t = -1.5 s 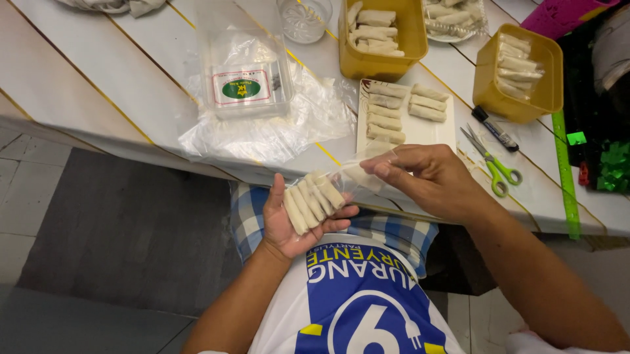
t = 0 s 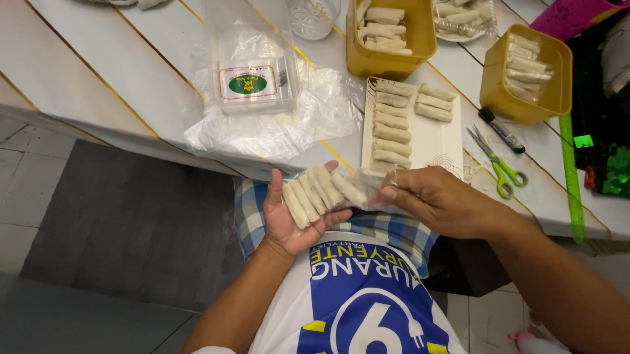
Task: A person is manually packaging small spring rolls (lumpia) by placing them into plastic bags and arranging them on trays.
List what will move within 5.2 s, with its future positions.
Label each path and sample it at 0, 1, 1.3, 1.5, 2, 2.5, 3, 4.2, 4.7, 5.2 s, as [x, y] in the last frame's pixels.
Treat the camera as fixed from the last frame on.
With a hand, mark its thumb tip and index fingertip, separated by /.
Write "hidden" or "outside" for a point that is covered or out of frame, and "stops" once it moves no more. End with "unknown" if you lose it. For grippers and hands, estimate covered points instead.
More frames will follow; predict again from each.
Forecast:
left hand: [272, 172]/[332, 163] [280, 173]/[339, 173] [286, 175]/[341, 175] [275, 176]/[340, 170] [271, 179]/[341, 175] [274, 182]/[322, 162] [273, 177]/[317, 161] [280, 178]/[324, 166] [272, 173]/[324, 161] [267, 175]/[322, 162]
right hand: [385, 188]/[377, 204] [380, 199]/[387, 222] [383, 206]/[387, 222] [398, 186]/[390, 204] [404, 143]/[389, 159] [380, 178]/[381, 165] [351, 199]/[361, 192] [333, 195]/[356, 195] [335, 182]/[344, 191] [368, 179]/[367, 198]

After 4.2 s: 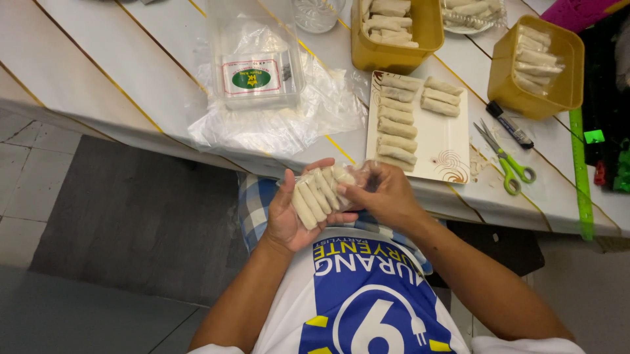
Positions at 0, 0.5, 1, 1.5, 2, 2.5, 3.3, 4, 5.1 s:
clear plastic bag of spring rolls: [322, 194] [320, 189] [322, 191] [320, 192] [319, 188] [348, 190] [390, 163] [411, 155] [389, 147]
left hand: [285, 172]/[330, 160] [277, 167]/[329, 155] [272, 169]/[327, 156] [272, 171]/[331, 157] [259, 170]/[328, 151] [276, 172]/[330, 166] [390, 129]/[399, 132] [441, 117]/[436, 96] [438, 84]/[407, 81]
right hand: [339, 190]/[362, 189] [341, 176]/[350, 185] [374, 173]/[373, 192] [381, 186]/[382, 205] [385, 159]/[373, 155] [400, 129]/[395, 121] [401, 121]/[418, 121] [428, 98]/[450, 105] [443, 105]/[466, 105]

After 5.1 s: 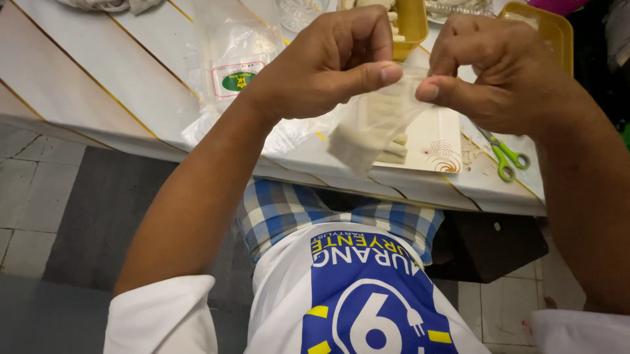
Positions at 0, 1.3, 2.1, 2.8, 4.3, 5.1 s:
clear plastic bag of spring rolls: [364, 136] [344, 144] [359, 135] [352, 151] [352, 165] [357, 168]
left hand: [401, 71]/[372, 70] [375, 8]/[358, 14] [336, 113]/[369, 117] [321, 126]/[361, 132] [351, 174]/[356, 136] [362, 174]/[357, 137]
right hand: [415, 93]/[437, 91] [348, 110]/[349, 105] [375, 72]/[373, 86] [374, 83]/[361, 92] [412, 98]/[413, 73] [373, 165]/[384, 142]

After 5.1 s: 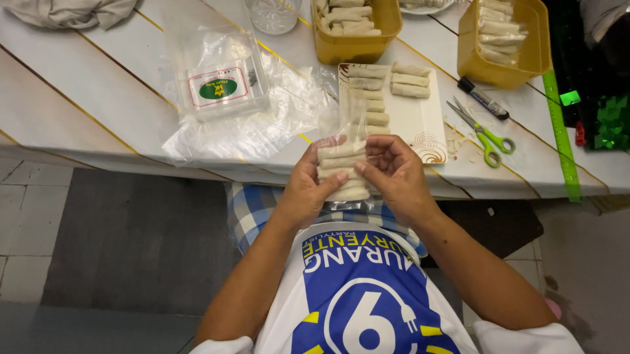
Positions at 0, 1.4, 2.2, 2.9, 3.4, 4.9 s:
clear plastic bag of spring rolls: [344, 169] [349, 180] [390, 155] [519, 34] [495, 56] [493, 52]
left hand: [348, 175]/[341, 138] [367, 180]/[347, 150] [412, 136]/[402, 122] [534, 22]/[544, 1] [507, 47]/[510, 29] [487, 26]/[499, 18]
right hand: [359, 165]/[369, 140] [358, 187]/[349, 178] [419, 152]/[408, 133] [536, 34]/[554, 18] [526, 50]/[539, 35] [521, 54]/[525, 37]

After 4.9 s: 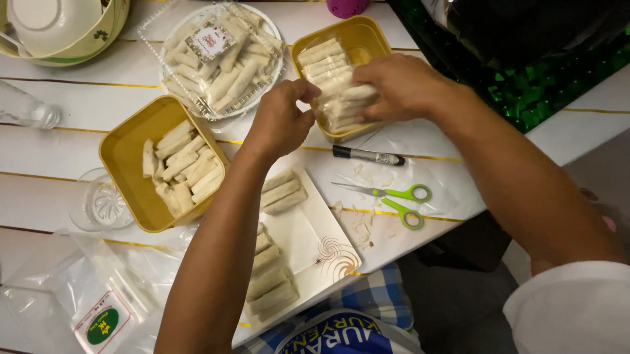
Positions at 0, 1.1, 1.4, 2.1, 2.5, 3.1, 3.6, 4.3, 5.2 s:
left hand: [308, 113]/[317, 95] [324, 107]/[321, 111] [316, 106]/[317, 108] [315, 102]/[310, 101] [265, 151]/[254, 131] outside/[90, 334] outside outside [195, 345]/[185, 332]
right hand: [363, 120]/[358, 95] [361, 111]/[355, 90] [356, 121]/[344, 103] [345, 91]/[341, 86] [427, 85]/[424, 80] [350, 205]/[349, 199] [336, 228]/[339, 217] [333, 243]/[336, 231] [289, 220]/[282, 206]

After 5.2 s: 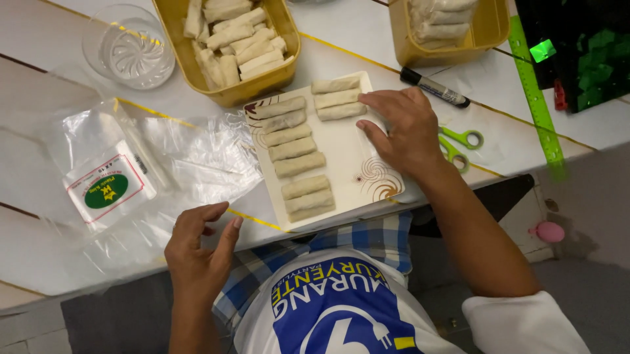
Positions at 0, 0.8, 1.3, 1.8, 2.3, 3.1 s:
left hand: [235, 220]/[225, 206] [243, 206]/[231, 190] stops
right hand: [359, 119]/[361, 100] [359, 111]/[370, 81] [356, 114]/[366, 90] [353, 117]/[362, 110] [361, 119]/[375, 91] [351, 114]/[362, 80]

